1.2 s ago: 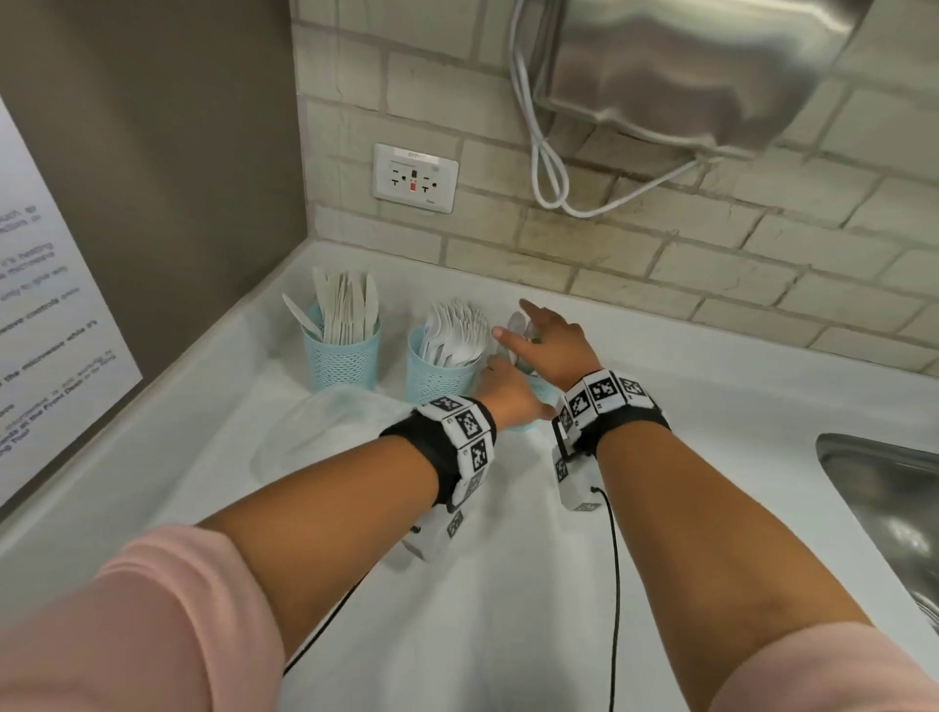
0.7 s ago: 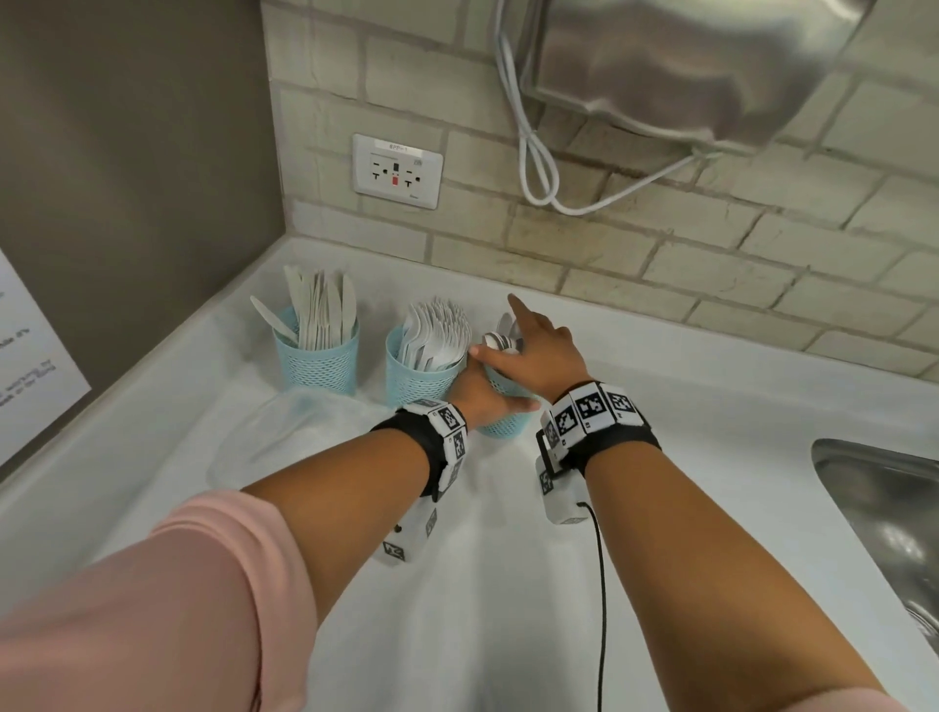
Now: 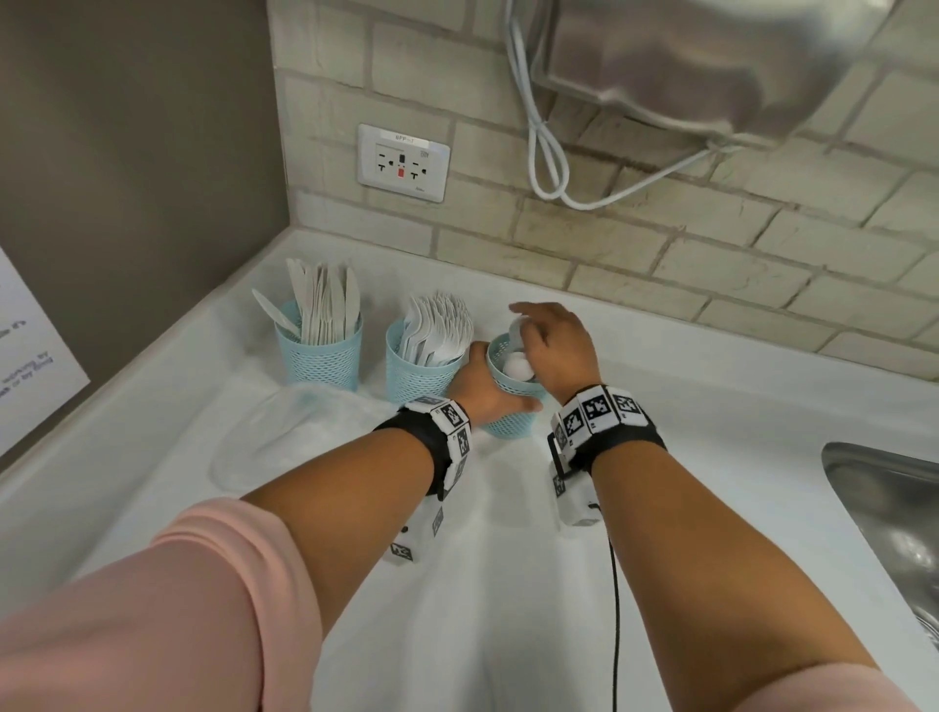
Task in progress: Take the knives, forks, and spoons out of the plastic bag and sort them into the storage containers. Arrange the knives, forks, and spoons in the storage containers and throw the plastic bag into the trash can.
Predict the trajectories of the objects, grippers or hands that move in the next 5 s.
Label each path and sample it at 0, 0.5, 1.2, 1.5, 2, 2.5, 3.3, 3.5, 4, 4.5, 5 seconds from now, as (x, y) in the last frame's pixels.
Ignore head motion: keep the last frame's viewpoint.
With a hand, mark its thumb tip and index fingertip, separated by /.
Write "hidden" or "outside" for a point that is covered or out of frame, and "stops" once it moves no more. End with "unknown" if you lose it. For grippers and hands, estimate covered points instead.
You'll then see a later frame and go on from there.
bunch of white plastic spoons: (516, 357) (506, 344) (518, 339) (519, 336) (507, 352) (518, 344) (518, 361) (525, 383) stops
clear plastic bag: (291, 433) (291, 433) (291, 433) (291, 433) (291, 433) (291, 433) (291, 433) (291, 433) (291, 433) (344, 488) (348, 511)
left hand: (541, 406)/(494, 349) (538, 406)/(495, 348) (537, 406)/(489, 351) (534, 406)/(490, 351) (532, 407)/(490, 351) (535, 409)/(491, 352) (528, 387)/(502, 379) (473, 342)/(444, 367) (286, 342)/(242, 364) (332, 357)/(329, 383) (376, 370)/(379, 412)
right hand: (527, 322)/(510, 314) (483, 325)/(500, 325) (498, 319)/(539, 283) (493, 332)/(528, 292) (508, 320)/(493, 307) (500, 338)/(510, 332) (518, 289)/(535, 275) (510, 277)/(507, 319) (382, 386)/(421, 394) (392, 379)/(418, 393) (415, 389)/(376, 456)

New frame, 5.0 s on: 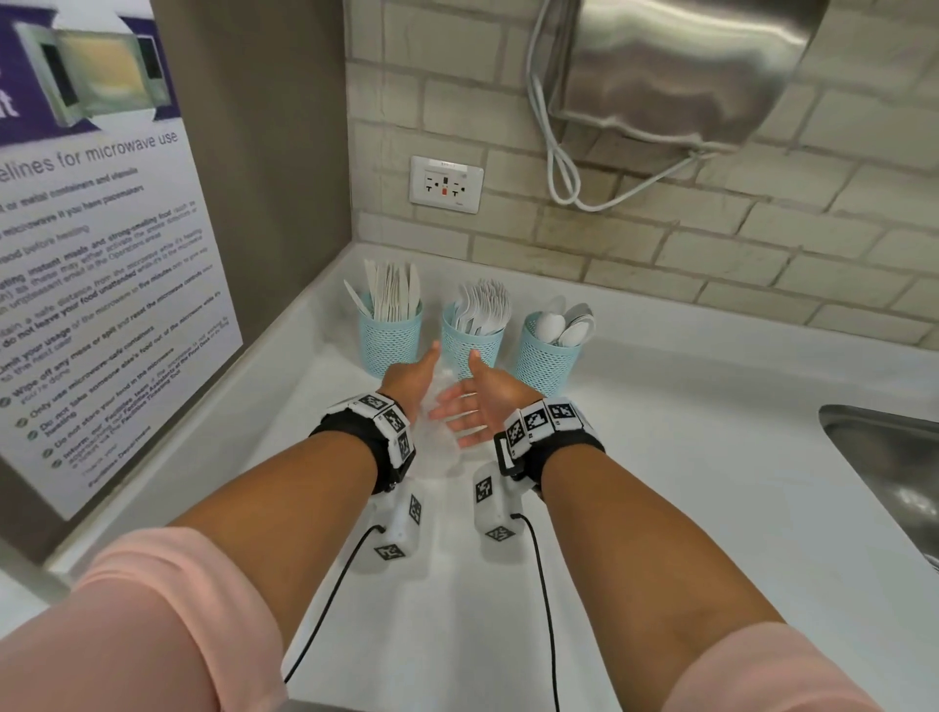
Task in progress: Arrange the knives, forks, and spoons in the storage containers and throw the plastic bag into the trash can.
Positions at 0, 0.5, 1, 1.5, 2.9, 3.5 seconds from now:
clear plastic bag: (440, 418) (471, 393) (502, 376) hidden hidden hidden
left hand: (442, 335)/(441, 373) (463, 362)/(466, 365) (499, 334)/(487, 359) (491, 344)/(487, 352) (476, 317)/(475, 362) (462, 317)/(442, 314)
right hand: (472, 349)/(443, 404) (496, 341)/(460, 375) (496, 342)/(488, 358) (490, 345)/(465, 363) (481, 320)/(465, 348) (455, 328)/(445, 342)

